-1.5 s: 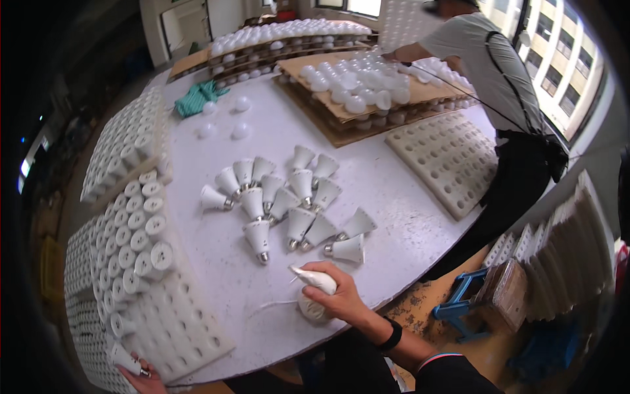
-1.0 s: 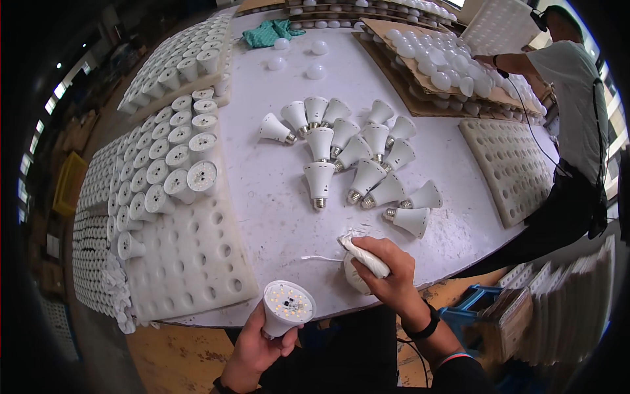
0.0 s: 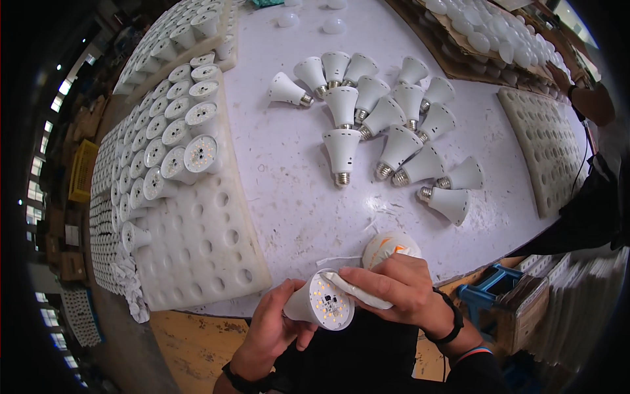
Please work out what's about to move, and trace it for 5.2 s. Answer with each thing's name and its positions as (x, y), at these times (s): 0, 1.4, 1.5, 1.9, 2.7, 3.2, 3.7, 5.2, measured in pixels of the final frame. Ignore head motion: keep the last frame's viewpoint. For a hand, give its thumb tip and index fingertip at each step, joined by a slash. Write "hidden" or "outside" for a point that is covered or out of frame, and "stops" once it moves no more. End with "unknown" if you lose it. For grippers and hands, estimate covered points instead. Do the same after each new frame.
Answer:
white glue piping bag: (372, 290) (371, 300) (373, 300) (398, 261) (394, 262) (378, 270) (377, 284) (360, 298)
white LED bulb body: (320, 302) (314, 298) (314, 300) (274, 174) (310, 110) stops
white LED bulb body: (135, 236) (135, 236) (135, 236) (135, 236) (135, 236) (189, 258) (299, 284) (311, 295)
left hand: (283, 279)/(317, 291) (286, 320)/(281, 318) (286, 319)/(280, 320) (260, 185)/(263, 172) (148, 262)/(145, 258) (135, 258)/(143, 244) (259, 283)/(294, 286) (275, 310)/(282, 284)
right hand: (354, 297)/(349, 272) (353, 302)/(354, 288) (354, 303)/(358, 290) (372, 268)/(377, 241) (379, 261)/(379, 247) (356, 270)/(358, 246) (358, 283)/(360, 264) (355, 296)/(352, 284)

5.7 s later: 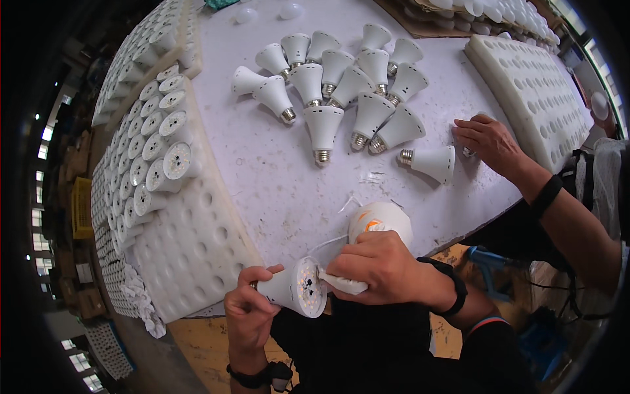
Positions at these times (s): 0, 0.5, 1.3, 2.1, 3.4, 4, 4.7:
white glue piping bag: (354, 282) (380, 245) hidden hidden (368, 206) (364, 208) (368, 206)
white LED bulb body: (295, 288) (244, 155) (256, 115) stops
left hand: (278, 310)/(271, 310) (237, 171)/(244, 164) (269, 145)/(271, 137) (269, 145)/(270, 135) (255, 149)/(257, 141) (207, 205)/(208, 193) (202, 172)/(194, 162)
right hand: (338, 286)/(335, 272) (354, 251)/(357, 228) (339, 218)/(341, 200) (368, 205)/(364, 188) (351, 218)/(355, 195) (358, 209)/(359, 188) (348, 209)/(346, 185)

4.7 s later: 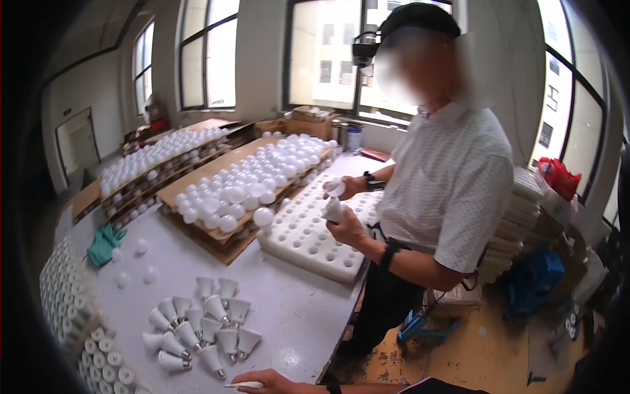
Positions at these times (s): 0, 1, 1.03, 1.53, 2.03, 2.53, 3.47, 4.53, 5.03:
white glue piping bag: (250, 384) outside outside outside outside outside outside (255, 388) outside
white LED bulb body: hidden outside outside outside outside outside (249, 375) (259, 311) (259, 311)
left hand: outside outside outside outside outside outside (233, 381)/(240, 377) outside outside
right hand: (242, 390)/(233, 381) outside/(243, 392) outside/(242, 392) outside outside outside outside outside/(241, 383) outside/(245, 389)

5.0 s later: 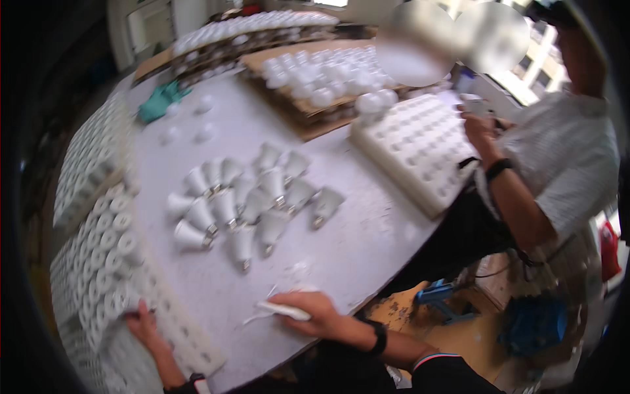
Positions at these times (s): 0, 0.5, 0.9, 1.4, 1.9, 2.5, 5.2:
white glue piping bag: (289, 311) (284, 324) (280, 330) (278, 333) (280, 334) (283, 339) (283, 281)
white LED bulb body: (125, 300) (246, 341) (257, 346) (257, 348) (251, 345) (249, 345) (300, 235)
left hand: (139, 305)/(136, 300) (218, 341)/(247, 337) (229, 338)/(254, 340) (228, 339)/(255, 341) (220, 344)/(239, 338) (240, 369)/(229, 347) unknown
right hand: (282, 316)/(273, 299) (280, 328)/(265, 311) (282, 335)/(258, 315) (283, 336)/(254, 318) (280, 334)/(262, 320) (283, 344)/(277, 332) (273, 289)/(282, 264)

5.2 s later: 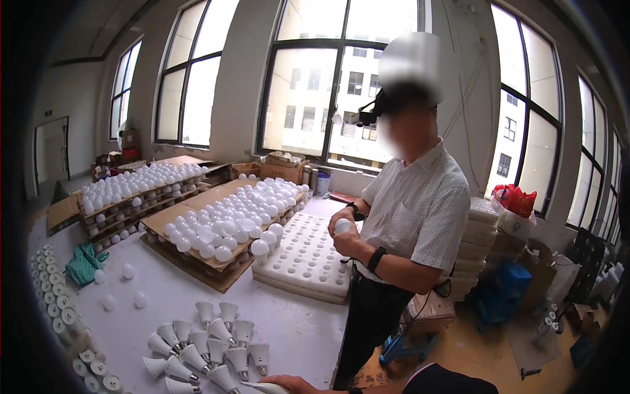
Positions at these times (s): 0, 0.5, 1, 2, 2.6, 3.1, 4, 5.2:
white glue piping bag: (271, 388) (269, 387) (267, 384) outside outside outside outside outside
white LED bulb body: hidden hidden hidden outside outside outside outside (263, 351)
right hand: outside/(262, 377) (264, 393)/(255, 380) (264, 392)/(250, 383) outside outside outside outside outside

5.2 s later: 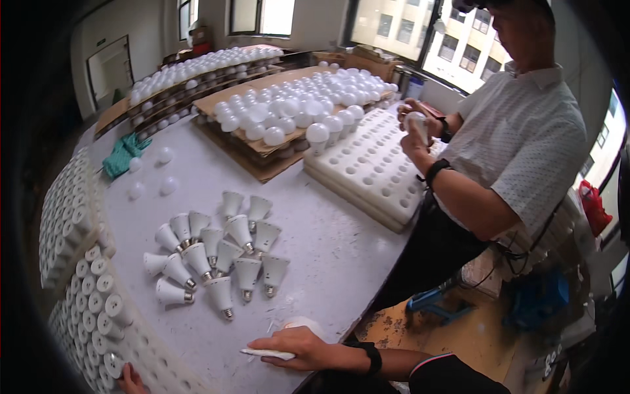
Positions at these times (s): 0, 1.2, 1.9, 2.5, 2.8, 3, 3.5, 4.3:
white glue piping bag: (276, 353) (277, 374) (278, 377) (282, 381) (287, 382) (293, 376) (310, 356) (289, 354)
white LED bulb body: hidden (252, 389) (250, 387) (243, 383) (247, 387) (232, 371) (274, 305) (257, 289)
left hand: (128, 368)/(125, 364) (231, 389)/(260, 387) outside/(245, 386) outside/(230, 387) outside (224, 393)/(214, 379) (261, 314)/(263, 307) (119, 375)/(117, 378)
right hand: (268, 356)/(256, 343) (276, 379)/(256, 364) (279, 378)/(260, 366) (281, 381)/(269, 372) (279, 384)/(275, 377) (283, 377)/(280, 372) (299, 366)/(294, 351) (281, 361)/(268, 350)

